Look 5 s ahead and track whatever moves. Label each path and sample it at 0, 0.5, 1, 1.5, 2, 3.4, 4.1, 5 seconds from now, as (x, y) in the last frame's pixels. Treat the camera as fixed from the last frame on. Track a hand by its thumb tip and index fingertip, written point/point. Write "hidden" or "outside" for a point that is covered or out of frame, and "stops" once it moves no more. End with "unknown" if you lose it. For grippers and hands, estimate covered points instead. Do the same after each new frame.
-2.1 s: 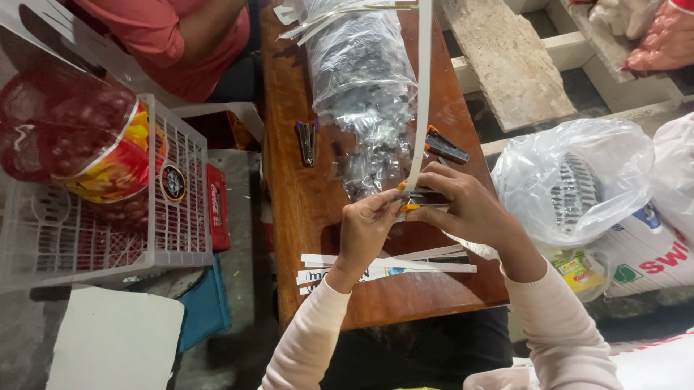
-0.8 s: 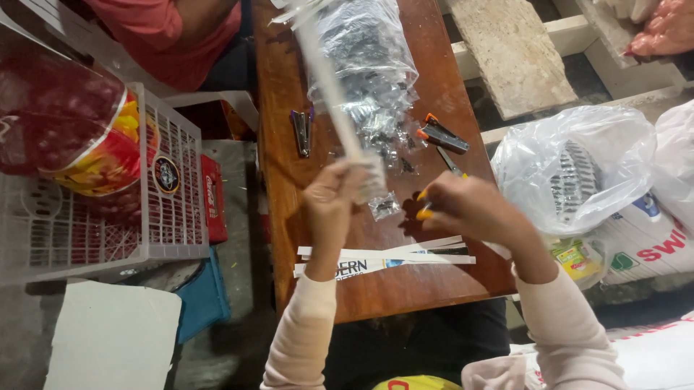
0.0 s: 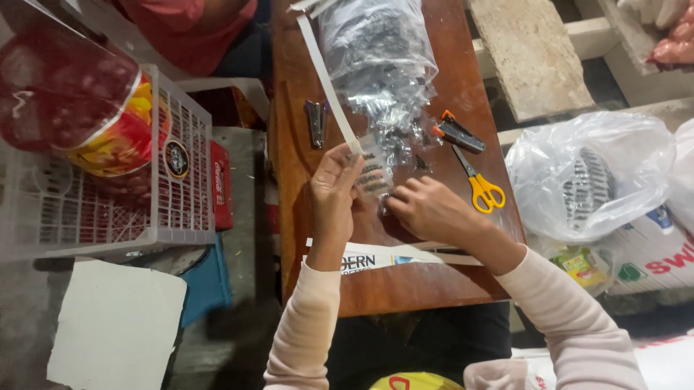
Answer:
white paper strip with stapled sachets: (339, 117) (348, 122) (360, 120) (392, 126) (406, 126) (401, 136) (403, 131) (401, 128)
small clear sachet of peppercorns: (385, 206) (380, 210) (424, 180) (437, 174) (410, 172) stops
left hand: (360, 155)/(356, 145) (362, 158)/(359, 149) (375, 163)/(370, 150) (404, 177)/(396, 160) (416, 188)/(408, 163) (406, 179)/(402, 171) stops
right hand: (394, 214)/(390, 206) (395, 208)/(389, 200) (435, 182)/(428, 167) (444, 165)/(439, 154) (403, 162)/(405, 148) (409, 175)/(417, 166) (410, 170)/(415, 168) (418, 174)/(419, 170)

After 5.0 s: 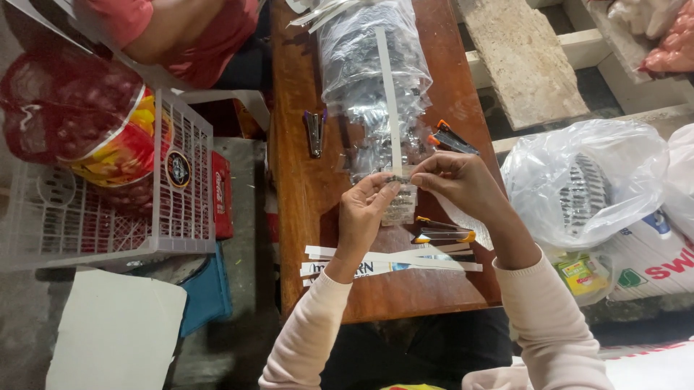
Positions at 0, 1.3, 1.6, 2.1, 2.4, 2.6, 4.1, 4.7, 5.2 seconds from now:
white paper strip with stapled sachets: (395, 136) (390, 139) (384, 139) (395, 126) (400, 132) (411, 132) (451, 142) (278, 124) (228, 132)
yellow and black stapler: (444, 232) (444, 232) (435, 230) (463, 197) (451, 185) (444, 183) (430, 189) (420, 228) (434, 232)
small clear sachet of peppercorns: (399, 181) (399, 179) (393, 178) (401, 180) (405, 184) (409, 186) hidden (320, 153) (275, 155)
left hand: (399, 186)/(397, 176) (394, 177)/(394, 175) (390, 175)/(390, 172) (400, 182)/(398, 175) (404, 185)/(402, 178) (410, 191)/(410, 181) (406, 197)/(409, 185) (314, 156)/(316, 149) (267, 156)/(268, 145)
right hand: (412, 181)/(412, 177) (424, 170)/(420, 171) (437, 244)/(433, 216) (446, 214)/(447, 190) (432, 200)/(435, 164) (423, 206)/(424, 169) (407, 202)/(410, 181) (413, 244)/(415, 215) (374, 168)/(358, 159)

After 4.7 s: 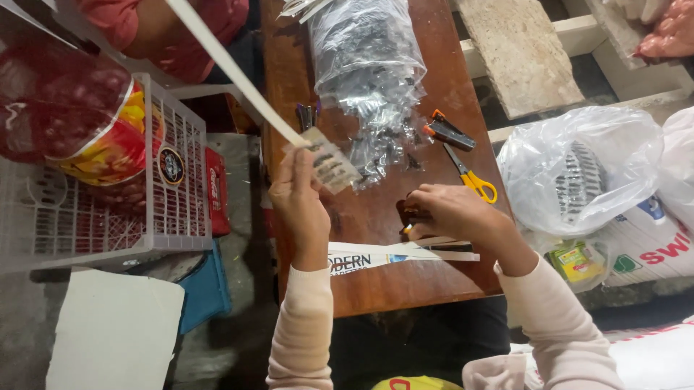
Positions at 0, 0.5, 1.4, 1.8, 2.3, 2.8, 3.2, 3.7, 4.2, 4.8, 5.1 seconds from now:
white paper strip with stapled sachets: (271, 116) (220, 125) (270, 112) (401, 128) (416, 125) (422, 122) (410, 117) (387, 118) (352, 111) (368, 121) (388, 126)
yellow and black stapler: (418, 220) (433, 224) stops
small clear sachet of peppercorns: (314, 145) (269, 148) (308, 151) hidden hidden hidden hidden hidden (370, 161) (379, 166) hidden
small clear sachet of peppercorns: hidden (354, 157) (365, 158) (405, 178) (411, 174) (412, 170) (408, 172) (398, 172) (411, 165) stops
left hand: (309, 149)/(311, 141) (261, 150)/(262, 138) (305, 153)/(303, 146) (394, 183)/(395, 180) (404, 185)/(405, 180) (408, 183)/(408, 179) (400, 180)/(401, 176) (391, 174)/(396, 171) (371, 161)/(369, 155) (376, 163)/(375, 159) (397, 177)/(393, 166)
right hand: (412, 236)/(413, 207) (370, 160)/(353, 151) (367, 163)/(365, 147) (418, 182)/(409, 182) (406, 166)/(408, 164) (407, 163)/(402, 160) (410, 165)/(409, 172) (405, 168)/(406, 167) (415, 158)/(418, 158) (419, 160)/(417, 162) (418, 160)/(417, 155)

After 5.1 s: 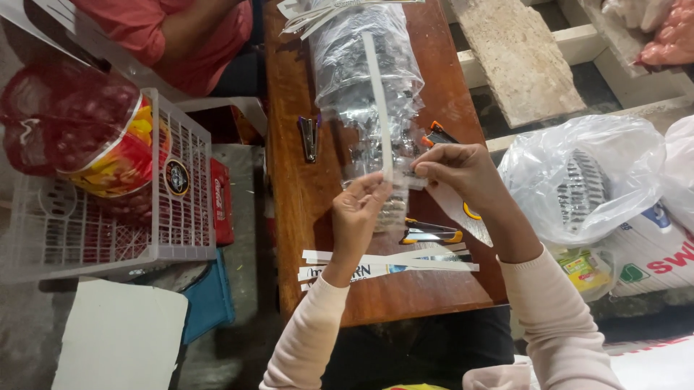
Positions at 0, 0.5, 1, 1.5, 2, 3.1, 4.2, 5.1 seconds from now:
white paper strip with stapled sachets: (385, 139) (406, 148) (402, 145) (398, 149) (384, 147) (379, 148) stops
small clear sachet of peppercorns: (408, 180) (409, 190) (403, 188) (401, 186) (406, 172) (390, 185) (389, 186) (390, 190)
left hand: (394, 188)/(390, 177) (411, 204)/(408, 186) (401, 189)/(402, 184) (398, 187)/(399, 184) (389, 185)/(381, 169) (385, 179)/(385, 178) (384, 181)/(386, 177) (391, 186)/(391, 182)
right hand: (415, 171)/(415, 166) (408, 179)/(410, 168) (401, 185)/(402, 173) (402, 182)/(401, 176) (416, 160)/(417, 154) (400, 178)/(400, 180) (394, 184)/(393, 178) (394, 188)/(392, 186)

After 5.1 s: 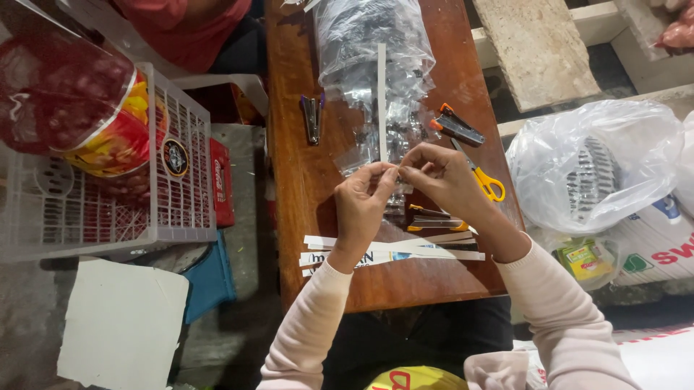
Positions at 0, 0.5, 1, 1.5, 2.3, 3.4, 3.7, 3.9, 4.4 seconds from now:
white paper strip with stapled sachets: (383, 133) (380, 134) (379, 136) (381, 133) (382, 133) (389, 130) (387, 117) (378, 113) (402, 120)
small clear sachet of peppercorns: (396, 175) (370, 168) (398, 178) (397, 169) (391, 173) (438, 93) stops
small clear sachet of peppercorns: hidden hidden hidden hidden hidden (421, 151) (414, 168) (418, 161) (404, 175)
left hand: (397, 171)/(397, 167) (359, 162)/(365, 158) (393, 179)/(398, 176) (400, 173)/(399, 164) (384, 169)/(388, 168) (392, 157)/(380, 157) (393, 153)/(381, 151) (390, 150)/(378, 149) (404, 153)/(398, 148)
right hand: (400, 173)/(398, 171) (432, 154)/(427, 149) (402, 174)/(406, 178) (404, 167)/(407, 173) (396, 170)/(397, 171) (429, 143)/(430, 141) (417, 159)/(418, 156) (420, 152)/(423, 148) (402, 172)/(406, 163)

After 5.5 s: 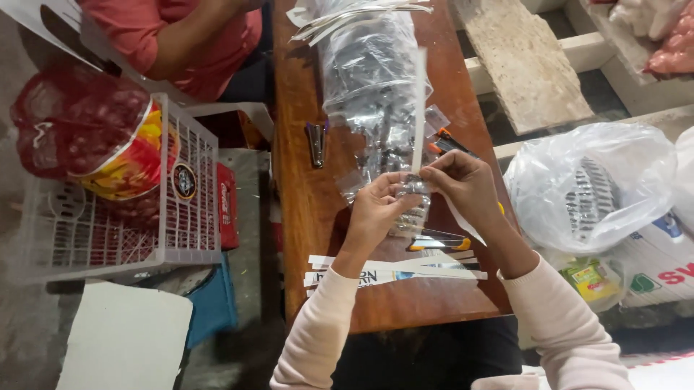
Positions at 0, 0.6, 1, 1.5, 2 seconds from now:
left hand: (424, 200)/(415, 175) (416, 185)/(411, 175) (410, 180)/(407, 174) (412, 180)/(409, 175) (419, 184)/(414, 174)
right hand: (420, 172)/(425, 169) (418, 173)/(425, 171) (437, 161)/(430, 166) (420, 179)/(418, 176) (417, 176)/(417, 174)

